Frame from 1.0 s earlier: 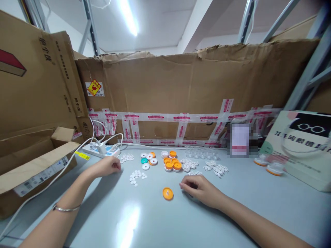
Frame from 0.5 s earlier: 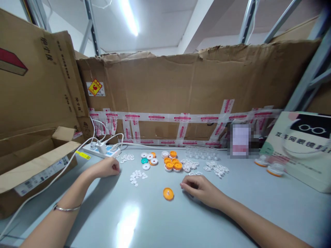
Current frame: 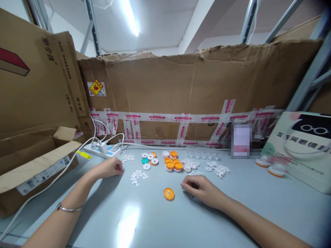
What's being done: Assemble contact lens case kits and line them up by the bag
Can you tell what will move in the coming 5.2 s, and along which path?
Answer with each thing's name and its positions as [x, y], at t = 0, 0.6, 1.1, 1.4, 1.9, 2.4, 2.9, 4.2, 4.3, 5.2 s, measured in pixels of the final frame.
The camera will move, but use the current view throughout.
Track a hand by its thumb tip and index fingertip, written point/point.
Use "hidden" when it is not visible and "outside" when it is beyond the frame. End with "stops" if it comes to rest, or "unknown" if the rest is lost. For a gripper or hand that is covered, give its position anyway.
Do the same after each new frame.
orange round cap: [169, 194] [169, 194] [169, 190] [170, 190] [171, 188] [170, 187] [170, 188] [171, 191] [171, 191] [172, 187]
small white plastic insert: [123, 170] hidden hidden hidden [168, 187] [170, 187] hidden hidden hidden hidden
left hand: [121, 173]/[121, 175] [131, 167]/[130, 169] [163, 185]/[167, 188] [167, 187]/[170, 190] [167, 190]/[172, 191] [165, 190]/[174, 189] [167, 190]/[175, 192] [165, 193]/[173, 196] [166, 194]/[173, 196] [144, 176]/[148, 180]
right hand: [181, 184]/[186, 193] [179, 186]/[181, 191] [170, 196]/[167, 188] [170, 195]/[167, 188] [171, 192]/[167, 186] [172, 191]/[170, 188] [173, 192]/[168, 190] [173, 196]/[168, 194] [173, 196]/[168, 195] [175, 194]/[173, 185]

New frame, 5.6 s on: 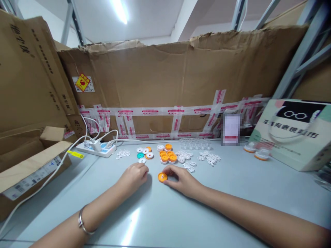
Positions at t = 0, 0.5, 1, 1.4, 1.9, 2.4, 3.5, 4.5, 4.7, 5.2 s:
left hand: [143, 173]/[147, 176] [157, 177]/[160, 179] [149, 168]/[154, 168] [143, 169]/[145, 171] [143, 171]/[144, 174] [159, 175]/[160, 176] [161, 185]/[161, 178] [160, 184]/[160, 177] [160, 180]/[160, 182] [156, 180]/[156, 184]
right hand: [164, 181]/[163, 176] [164, 181]/[162, 176] [163, 182]/[162, 177] [163, 184]/[162, 176] [167, 173]/[165, 168] [164, 177]/[159, 177] [165, 182]/[160, 185] [161, 185]/[159, 179] [161, 187]/[159, 181] [161, 188]/[159, 182]

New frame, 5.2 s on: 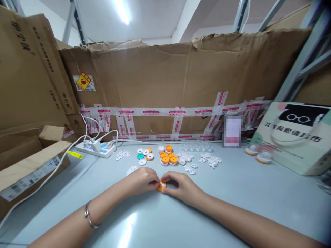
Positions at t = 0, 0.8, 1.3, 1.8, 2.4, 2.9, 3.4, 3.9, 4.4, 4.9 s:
orange round cap: [161, 186] [163, 184] [163, 184] [163, 181] [169, 177] [174, 172] [175, 172] [175, 172] [175, 174] [175, 175]
white cylindrical case body: hidden hidden hidden hidden [159, 148] [166, 144] [167, 168] [167, 168] [169, 172] [170, 173]
small white gear: hidden hidden hidden hidden [167, 178] [172, 174] [173, 173] [173, 173] hidden hidden
small white gear: [163, 185] [164, 184] [164, 183] [165, 180] [172, 177] [177, 172] [177, 171] [177, 171] hidden hidden
left hand: [157, 183]/[158, 187] [157, 189]/[162, 187] [159, 188]/[163, 186] [162, 186]/[164, 186] [162, 148]/[162, 147] [168, 146]/[168, 142] [168, 168]/[171, 163] [170, 175]/[172, 164] [172, 178]/[174, 171] [172, 180]/[171, 173]
right hand: [163, 192]/[161, 185] [163, 190]/[162, 183] [163, 190]/[161, 181] [163, 187]/[166, 176] [168, 182]/[174, 171] [174, 178]/[178, 168] [176, 179]/[179, 168] [176, 178]/[179, 168] [175, 181]/[176, 171] [174, 182]/[175, 172]

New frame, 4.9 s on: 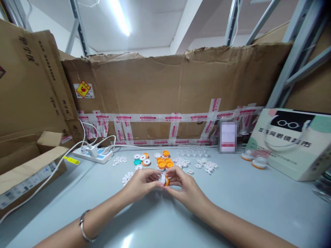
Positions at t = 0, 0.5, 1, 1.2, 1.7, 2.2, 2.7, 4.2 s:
orange round cap: [167, 180] [166, 181] [164, 182] [162, 178] [162, 184] [157, 188] [155, 185] [162, 187]
white cylindrical case body: [162, 179] [162, 181] [160, 182] [158, 179] [162, 183] [161, 185] [159, 182] [158, 187]
left hand: [164, 186]/[164, 179] [163, 186]/[163, 181] [164, 187]/[165, 183] [160, 184]/[162, 174] [165, 191]/[168, 177] [164, 198]/[163, 177] [161, 191]/[161, 177] [157, 193]/[160, 186]
right hand: [165, 188]/[166, 178] [164, 188]/[163, 173] [163, 189]/[167, 175] [162, 185]/[168, 174] [163, 181]/[165, 175] [160, 182]/[157, 177] [159, 188]/[156, 177] [155, 196]/[154, 186]

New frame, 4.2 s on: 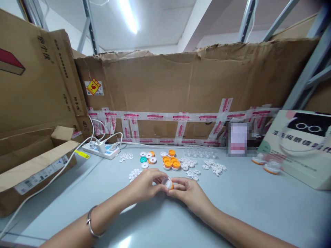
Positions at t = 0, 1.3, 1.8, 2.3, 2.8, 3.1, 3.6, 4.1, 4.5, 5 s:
orange round cap: [172, 185] [172, 175] [173, 177] [172, 177] [171, 184] [169, 189] [169, 184] [170, 181] [172, 178] [170, 177]
white cylindrical case body: [168, 184] [168, 175] [170, 179] [169, 179] [167, 180] [168, 184] [165, 178] [166, 179] [167, 176] [160, 172]
left hand: [167, 189]/[170, 183] [164, 181]/[169, 175] [166, 184]/[170, 181] [169, 185]/[170, 181] [172, 184]/[166, 183] [172, 178]/[162, 181] [168, 183]/[165, 177] [164, 185]/[170, 176] [166, 182]/[171, 171] [159, 178]/[164, 169]
right hand: [166, 193]/[164, 183] [170, 183]/[166, 174] [175, 176]/[172, 177] [174, 176]/[172, 176] [170, 176]/[165, 180] [169, 178]/[165, 181] [170, 177]/[166, 177] [172, 177]/[168, 177] [172, 174]/[169, 174] [172, 174]/[170, 173]

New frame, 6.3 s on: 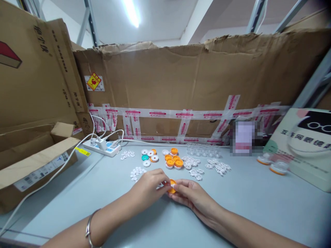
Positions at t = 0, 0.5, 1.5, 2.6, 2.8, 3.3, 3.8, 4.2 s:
white cylindrical case body: hidden [158, 190] [169, 180] [172, 187] [171, 187] [169, 186] [167, 190] [171, 191]
left hand: [169, 185]/[171, 189] [159, 199]/[166, 191] [169, 188]/[171, 177] [169, 190]/[177, 186] [169, 191]/[175, 187] [172, 194]/[176, 186] [165, 195]/[172, 193] [172, 199]/[177, 188]
right hand: [170, 185]/[169, 187] [172, 184]/[169, 182] [172, 191]/[169, 178] [171, 195]/[171, 183] [171, 195]/[170, 184] [172, 194]/[173, 182] [213, 164]/[207, 162] [211, 164]/[208, 167]

